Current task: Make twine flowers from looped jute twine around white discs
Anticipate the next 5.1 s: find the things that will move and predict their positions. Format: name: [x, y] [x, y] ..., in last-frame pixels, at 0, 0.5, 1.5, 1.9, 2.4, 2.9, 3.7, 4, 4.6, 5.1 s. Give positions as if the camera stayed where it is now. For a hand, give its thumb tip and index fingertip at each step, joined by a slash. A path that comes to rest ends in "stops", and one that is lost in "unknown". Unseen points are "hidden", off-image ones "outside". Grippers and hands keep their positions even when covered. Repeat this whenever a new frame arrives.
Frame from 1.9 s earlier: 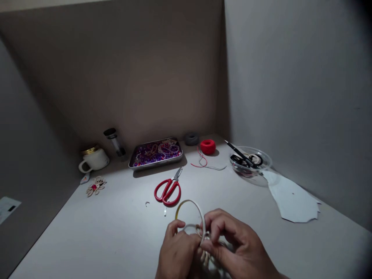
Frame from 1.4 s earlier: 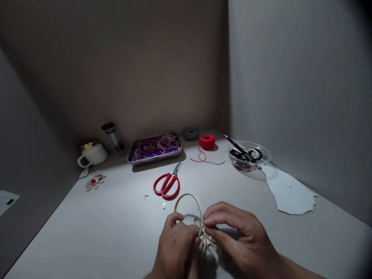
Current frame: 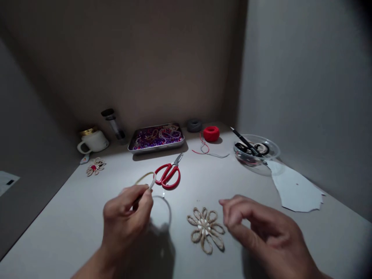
jute twine flower with white center: [205, 227] [205, 227] [203, 218] [200, 217] [199, 217] [199, 219] [200, 218] [200, 221] [202, 220] [202, 225]
left hand: [152, 195]/[156, 201] [185, 219]/[191, 217] [201, 220]/[196, 230] [199, 218]/[195, 226] [202, 221]/[199, 229] [202, 222]/[200, 230] [202, 223]/[201, 232] [205, 224]/[200, 234] [204, 220]/[200, 232] [205, 228]/[200, 237]
right hand: [227, 221]/[231, 233] [229, 193]/[227, 195] [209, 212]/[207, 183] [211, 227]/[214, 230] [205, 219]/[210, 226] [204, 219]/[209, 227] [205, 218]/[212, 225] [204, 224]/[209, 229] [206, 221]/[206, 195] [206, 227]/[208, 207]

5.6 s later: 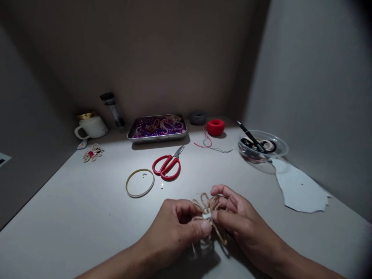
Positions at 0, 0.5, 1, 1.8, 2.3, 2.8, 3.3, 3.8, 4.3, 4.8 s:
jute twine flower with white center: [208, 217] [204, 222] [204, 218] [204, 218] [202, 219] [199, 217] stops
left hand: [210, 226]/[207, 231] [203, 225]/[200, 232] [201, 217]/[198, 225] [206, 221]/[200, 222] [199, 222]/[201, 236] [197, 220]/[196, 231] [197, 220]/[195, 229] stops
right hand: [210, 213]/[211, 195] [205, 226]/[209, 204] [205, 219]/[211, 199] [206, 217]/[208, 194] [206, 221]/[206, 197] [202, 219]/[203, 199] stops

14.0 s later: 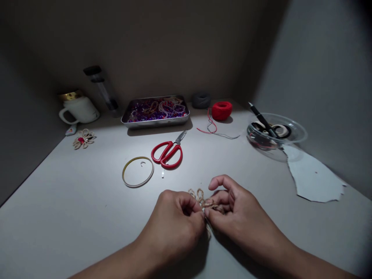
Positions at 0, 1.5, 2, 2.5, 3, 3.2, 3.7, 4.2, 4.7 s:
thin roll of double-sided tape: [138, 171] [138, 171] [138, 171] [138, 171] [138, 171] [138, 171] [138, 171] [138, 171] [147, 177]
jute twine flower with white center: [203, 209] [203, 209] [204, 209] [209, 206] [215, 201] [215, 205] [211, 213] [211, 209] [218, 189]
white tape backing strip: hidden hidden [199, 207] [194, 200] [182, 211] [176, 216] stops
left hand: [200, 217]/[202, 226] [196, 217]/[200, 226] [197, 212]/[198, 216] [187, 204]/[186, 208] [169, 196]/[169, 194] [179, 185]/[182, 186] [209, 213]/[199, 219] [212, 216]/[200, 213] [158, 171]/[158, 171]
right hand: [206, 211]/[209, 191] [207, 212]/[210, 192] [209, 209]/[213, 188] [215, 204]/[218, 183] [221, 200]/[225, 181] [221, 205]/[227, 184] [216, 211]/[222, 190] [214, 214]/[217, 191] [226, 181]/[230, 173]

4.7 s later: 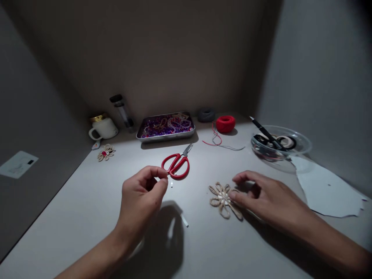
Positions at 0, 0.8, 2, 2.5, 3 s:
thin roll of double-sided tape: [159, 186] [176, 197] [182, 200] stops
left hand: [168, 179]/[169, 180] [172, 202]/[170, 213] [187, 221]/[194, 229] [188, 222]/[194, 229] [186, 226]/[195, 227]
right hand: [231, 191]/[235, 184] [215, 204]/[217, 187] [198, 214]/[197, 216] [202, 217]/[204, 217] [205, 215]/[202, 218]

